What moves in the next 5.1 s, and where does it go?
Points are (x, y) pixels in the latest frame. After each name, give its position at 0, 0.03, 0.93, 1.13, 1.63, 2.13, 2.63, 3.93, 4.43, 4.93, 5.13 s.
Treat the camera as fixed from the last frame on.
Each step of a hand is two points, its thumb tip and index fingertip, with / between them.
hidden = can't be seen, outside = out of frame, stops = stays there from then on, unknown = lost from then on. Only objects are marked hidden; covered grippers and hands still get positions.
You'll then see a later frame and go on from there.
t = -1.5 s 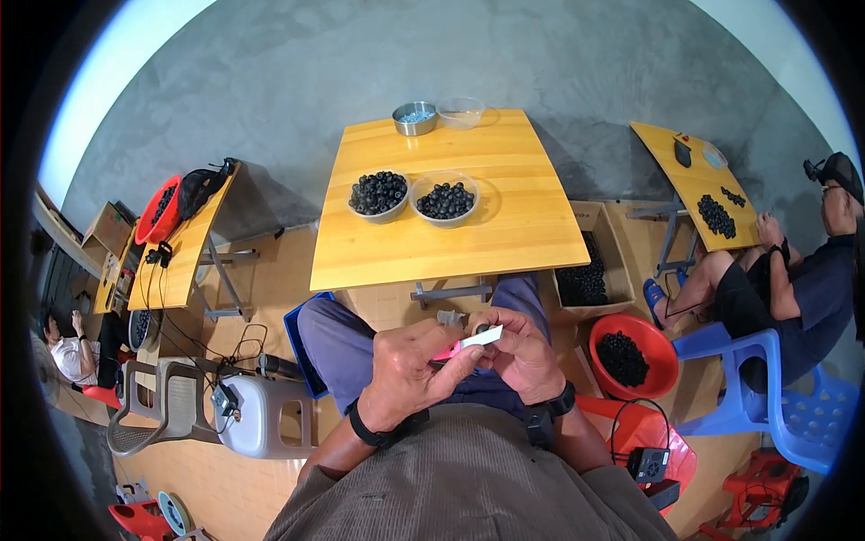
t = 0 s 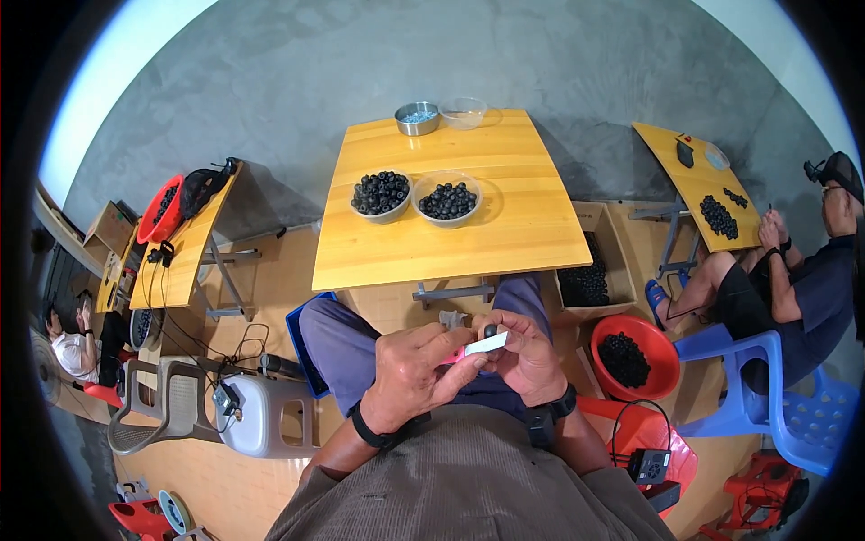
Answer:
pink-handled knife: (468, 349) (467, 349) (476, 363) (476, 365) (460, 363) (464, 353) (470, 347) (448, 345) (449, 359) (439, 348) (444, 358)
small black round cap: (491, 331) (490, 332) hidden hidden (487, 340) (487, 337) hidden (475, 343) (473, 343) stops
left hand: (475, 359)/(466, 339) (475, 358)/(466, 340) (476, 362)/(480, 332) (475, 361)/(480, 334) (478, 372)/(462, 353) (471, 363)/(454, 350) (477, 357)/(457, 351) (455, 353)/(441, 353) (456, 366)/(444, 357) (448, 356)/(437, 351) (449, 360)/(439, 355)
right hand: (506, 333)/(483, 332) (505, 333)/(483, 331) (498, 337)/(476, 334) (497, 335)/(476, 335) (497, 337)/(474, 337) (503, 341)/(477, 344) (510, 346)/(482, 349) (486, 339)/(466, 339) (484, 346)/(466, 350) (478, 345)/(458, 346) (482, 343)/(459, 345)

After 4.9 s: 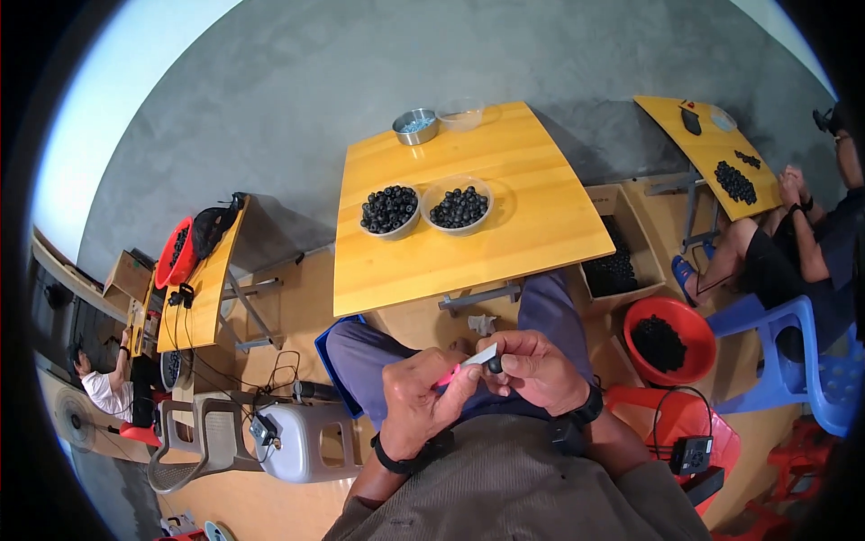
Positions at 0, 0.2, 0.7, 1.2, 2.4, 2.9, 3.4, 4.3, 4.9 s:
pink-handled knife: (465, 365) (471, 375) (474, 367) (475, 372) (377, 200) (429, 213) (460, 219) (463, 308) (471, 347)
left hand: (475, 373)/(463, 368) (476, 378)/(465, 373) (482, 375)/(470, 370) (482, 378)/(472, 370) (381, 205)/(372, 200) (426, 220)/(421, 215) (454, 226)/(446, 224) (479, 320)/(477, 300) (472, 346)/(471, 318)
right hand: (505, 359)/(484, 361) (508, 356)/(486, 360) (508, 352)/(487, 358) (507, 360)/(489, 364) (520, 290)/(505, 301) (517, 280)/(509, 290) (522, 282)/(513, 291) (489, 306)/(475, 309) (493, 327)/(474, 321)

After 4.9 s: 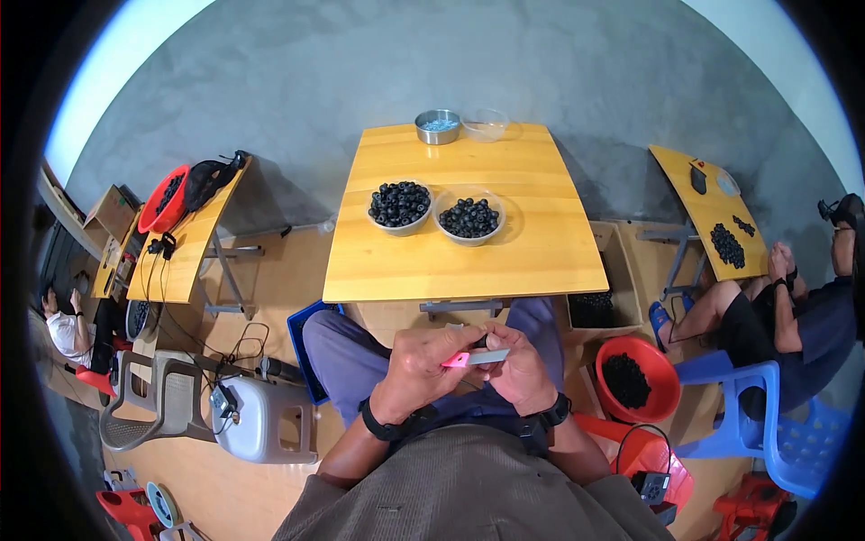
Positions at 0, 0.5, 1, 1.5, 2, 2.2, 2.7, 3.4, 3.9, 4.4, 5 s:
small black round cap: (482, 339) (490, 337) (496, 337) (497, 341) (497, 341) (498, 339) (499, 348) (497, 344) stops
left hand: (472, 357)/(479, 331) (483, 359)/(485, 334) (488, 367)/(471, 351) (487, 366)/(473, 349) (485, 364)/(474, 348) (486, 363)/(476, 347) (476, 358)/(469, 343) (489, 371)/(477, 352) (482, 370)/(476, 353) stops
right hand: (494, 342)/(476, 333) (498, 338)/(479, 330) (505, 334)/(491, 343) (511, 350)/(487, 340) (512, 349)/(488, 340) (511, 347)/(490, 338) (515, 353)/(494, 345) (514, 350)/(488, 348) (511, 350)/(490, 349) stops

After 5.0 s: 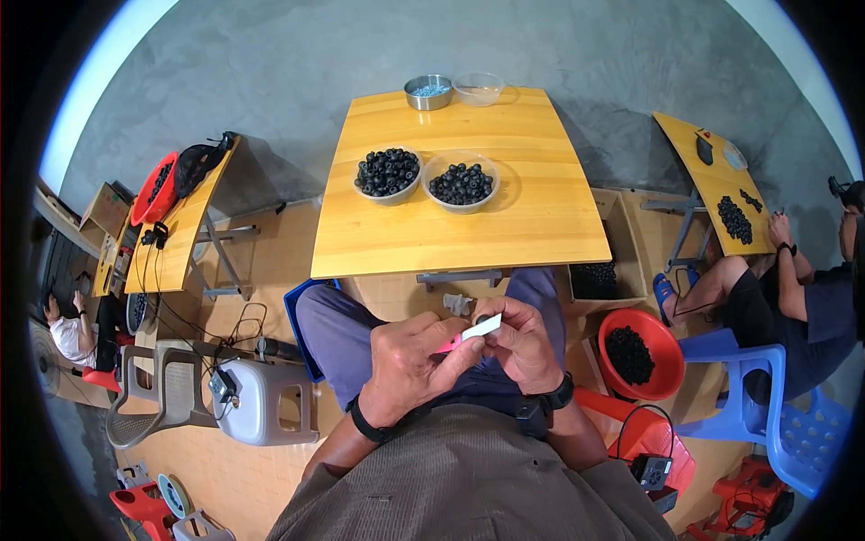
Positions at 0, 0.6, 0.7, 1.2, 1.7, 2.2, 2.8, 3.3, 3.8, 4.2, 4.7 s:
pink-handled knife: (465, 334) (463, 333) (458, 328) (469, 341) (460, 334) (451, 326) (478, 348) (478, 349) (476, 338) (466, 327) (467, 329)
left hand: (470, 345)/(465, 328) (469, 342)/(461, 330) (467, 338)/(455, 327) (481, 352)/(464, 338) (468, 343)/(454, 335) (468, 338)/(456, 330) (476, 341)/(480, 321) (471, 342)/(487, 318) (487, 351)/(471, 331) (470, 334)/(460, 330) (476, 335)/(464, 331)

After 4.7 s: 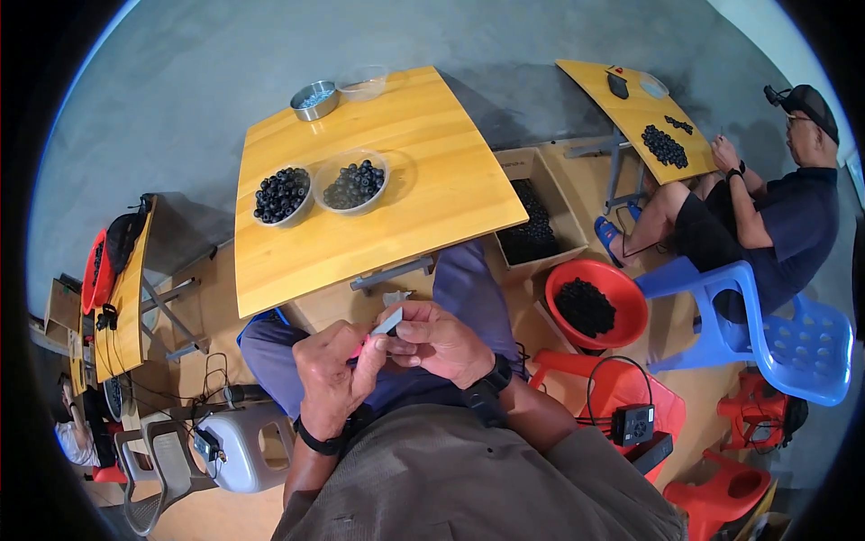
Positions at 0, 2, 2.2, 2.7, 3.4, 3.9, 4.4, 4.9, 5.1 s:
pink-handled knife: (373, 334) (374, 335) (384, 342) (386, 339) (379, 335) (364, 333) (380, 349) (411, 325) (409, 318)
small black round cap: (393, 330) (397, 332) hidden hidden hidden (383, 334) (394, 331) (420, 305) (479, 274)
left hand: (382, 339)/(372, 337) (377, 341)/(370, 340) (385, 348)/(378, 347) (393, 344)/(377, 347) (382, 339)/(376, 343) (364, 336)/(361, 348) (393, 348)/(385, 318) (415, 323)/(415, 299) (416, 320)/(413, 301)
right hand: (401, 326)/(389, 331) (410, 334)/(391, 332) (414, 330)/(392, 328) (418, 327)/(397, 326) (412, 320)/(395, 323) (393, 332)/(380, 332) (407, 329)/(391, 329) (429, 303)/(417, 306) (484, 275)/(477, 278)

